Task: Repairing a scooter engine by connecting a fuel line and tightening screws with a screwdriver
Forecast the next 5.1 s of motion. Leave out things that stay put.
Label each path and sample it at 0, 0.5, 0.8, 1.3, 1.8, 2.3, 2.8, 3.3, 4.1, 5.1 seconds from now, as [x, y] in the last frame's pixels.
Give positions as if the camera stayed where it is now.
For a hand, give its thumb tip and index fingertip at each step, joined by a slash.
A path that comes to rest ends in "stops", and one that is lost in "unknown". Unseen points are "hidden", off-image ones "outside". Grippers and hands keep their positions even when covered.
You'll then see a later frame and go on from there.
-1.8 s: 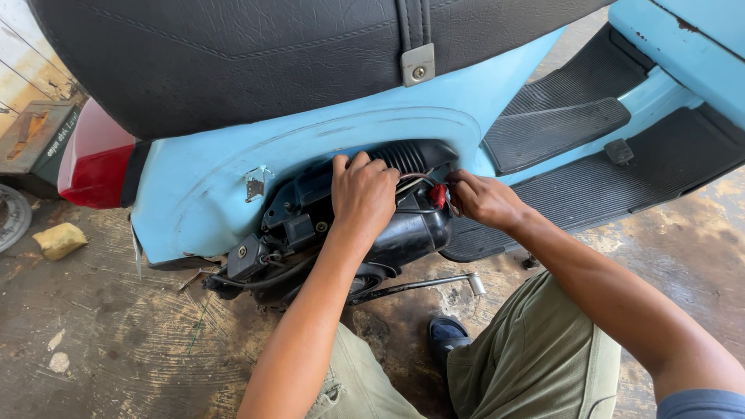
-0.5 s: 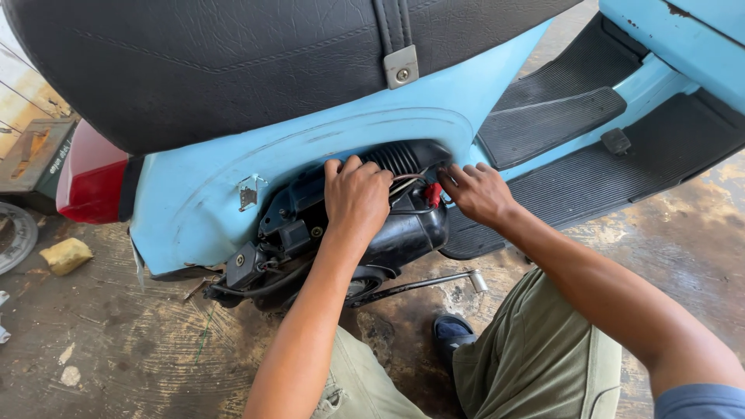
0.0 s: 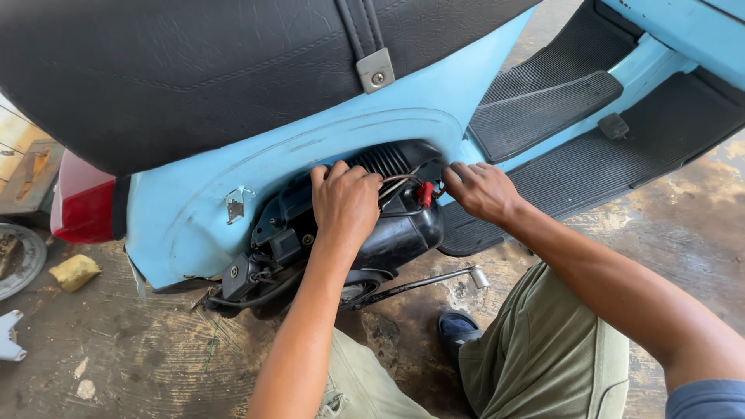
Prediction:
brown rubber fuel hose: [404, 177] [409, 177] [405, 176] [416, 173] [416, 158] [414, 173] [416, 166] [412, 166] [403, 175] [405, 179]
left hand: [377, 180]/[378, 183] [379, 182]/[377, 180] [382, 184]/[376, 183] [381, 184]/[376, 182] [380, 184]/[375, 181] [379, 184]/[373, 181] [381, 184]/[375, 182] [381, 185]/[376, 182] [361, 180]/[381, 168] [380, 186]/[390, 182]
right hand: [443, 177]/[446, 169] [459, 163]/[465, 181] [452, 199]/[455, 187] [455, 171]/[465, 177] [433, 175]/[448, 179] [451, 189]/[455, 178] [444, 187]/[455, 182] [436, 176]/[450, 177] [428, 173]/[444, 180] [430, 173]/[442, 177]

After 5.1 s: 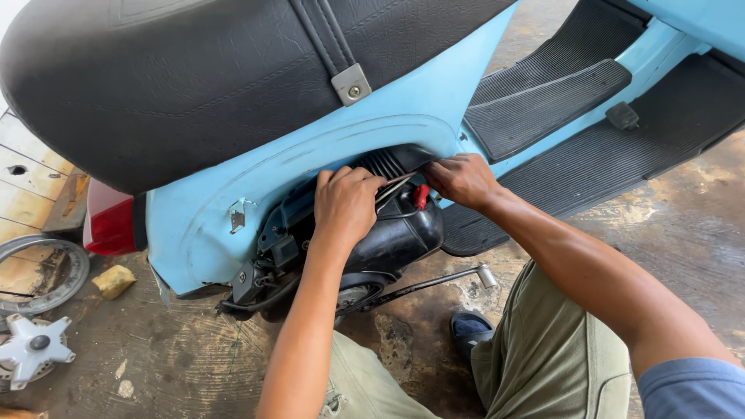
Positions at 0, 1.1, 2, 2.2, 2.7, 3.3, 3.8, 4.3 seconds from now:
brown rubber fuel hose: [399, 178] [387, 185] [350, 213] [344, 214] [348, 215] [344, 219] stops
left hand: [372, 187]/[383, 182] [322, 172]/[334, 163] [270, 221]/[274, 211] [286, 229]/[282, 212] [303, 236]/[295, 213] stops
right hand: [424, 170]/[437, 174] [422, 174]/[435, 182] [361, 201]/[358, 193] [357, 205]/[361, 202] [363, 209]/[369, 209] [352, 213]/[363, 214] stops

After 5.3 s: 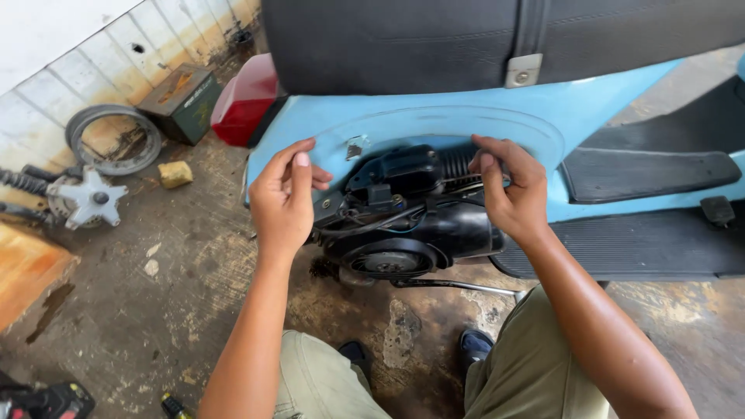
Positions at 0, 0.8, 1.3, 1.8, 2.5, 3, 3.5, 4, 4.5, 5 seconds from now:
left hand: [302, 157]/[316, 143] outside outside outside outside outside outside outside outside outside
right hand: [489, 154]/[473, 139] outside outside outside outside outside outside outside/[231, 404] outside outside

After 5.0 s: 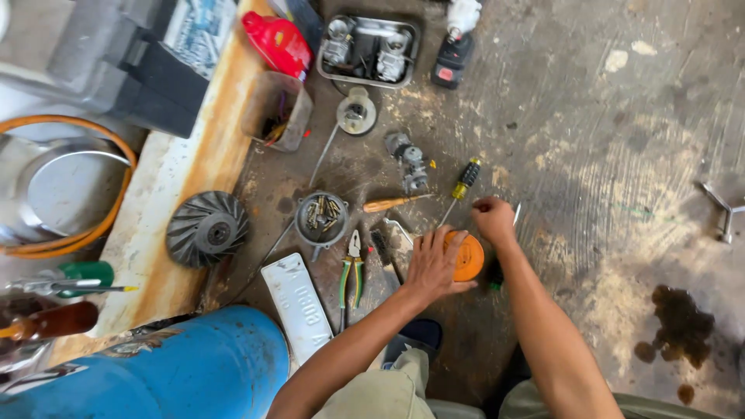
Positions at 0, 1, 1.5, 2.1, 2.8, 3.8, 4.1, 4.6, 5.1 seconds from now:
jar with orange lid: [462, 256] [436, 245] stops
red jar lid: hidden outside outside outside outside [505, 168] [498, 176] [502, 189] [503, 190]
white plastic jar: hidden outside outside outside outside [498, 180] [492, 186] [499, 200] [503, 200]
left hand: [472, 283]/[465, 230] [283, 240]/[289, 231] [90, 83]/[94, 80] outside outside [496, 204]/[495, 150] [487, 206]/[489, 156] [483, 214]/[502, 168] [498, 210]/[492, 164]
right hand: [474, 212]/[475, 205] [322, 193]/[317, 198] [98, 23]/[94, 38] outside outside [493, 220]/[504, 231] [501, 222]/[517, 226] [481, 212]/[506, 180] [487, 214]/[511, 177]

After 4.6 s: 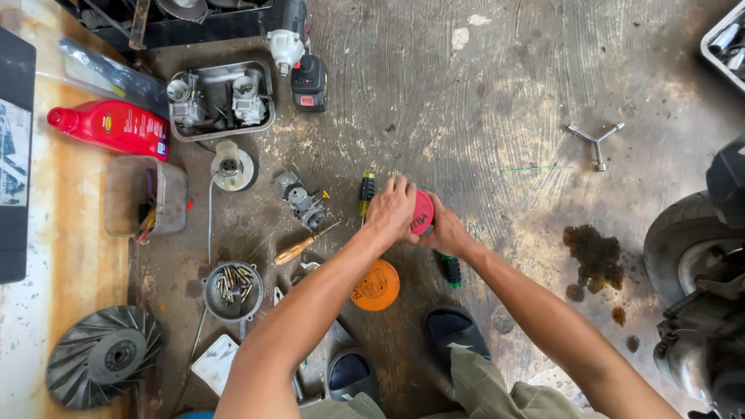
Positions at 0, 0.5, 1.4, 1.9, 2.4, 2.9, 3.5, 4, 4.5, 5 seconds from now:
red jar lid: [417, 213] [420, 208] [375, 177] [372, 178] [373, 188] [372, 191] [362, 176] [368, 181] [406, 199] [356, 161]
white plastic jar: [419, 225] [420, 227] [395, 213] stops
translucent inner jar lid: hidden hidden [406, 208] [403, 202] [407, 203] [406, 203] [418, 180] [408, 179] [462, 166] [400, 201]
left hand: [411, 236]/[410, 185] [424, 225]/[400, 179] [394, 185]/[356, 171] [392, 181]/[356, 165] [384, 170]/[382, 184] [386, 171]/[376, 186] [370, 160]/[360, 166] [383, 164]/[367, 172] [420, 218]/[399, 171] [380, 161]/[339, 153]
right hand: [407, 240]/[419, 196] [413, 242]/[422, 192] [437, 206]/[429, 198] [385, 225]/[399, 215] [392, 214]/[402, 215] [390, 216]/[399, 219] [428, 163]/[424, 165] [424, 165]/[414, 175] [460, 171]/[464, 175] [394, 224]/[414, 213]

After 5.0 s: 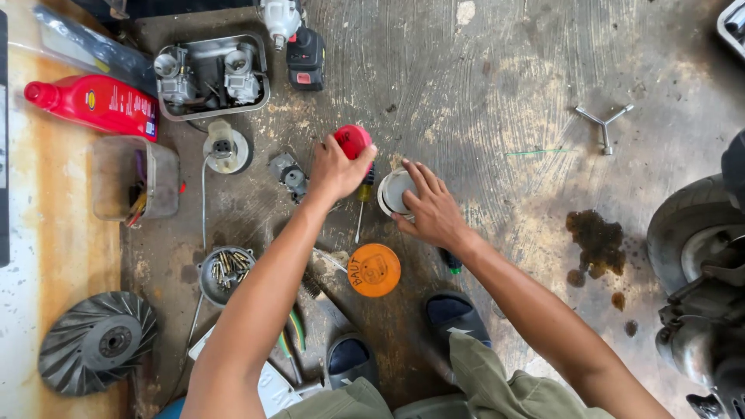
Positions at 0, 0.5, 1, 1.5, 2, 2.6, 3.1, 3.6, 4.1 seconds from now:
red jar lid: [354, 148] [363, 156] [365, 154] [407, 192] [413, 196] [415, 199] stops
white plastic jar: [399, 196] [399, 196] [399, 196] [415, 203] [427, 209] [425, 213] [423, 213] [421, 215] [420, 220]
left hand: [378, 148]/[336, 139] [383, 159]/[344, 144] [387, 157]/[348, 145] [417, 216]/[395, 165] [421, 218]/[396, 169] [416, 207]/[412, 168] [413, 227]/[408, 168] [418, 208]/[414, 171] [414, 212]/[410, 169]
right hand: [393, 214]/[413, 202] [388, 209]/[384, 179] [388, 209]/[386, 179] [429, 218]/[439, 163] [411, 230]/[419, 182] [404, 228]/[419, 183] [407, 234]/[418, 182] [399, 231]/[416, 184] [403, 227]/[413, 189]

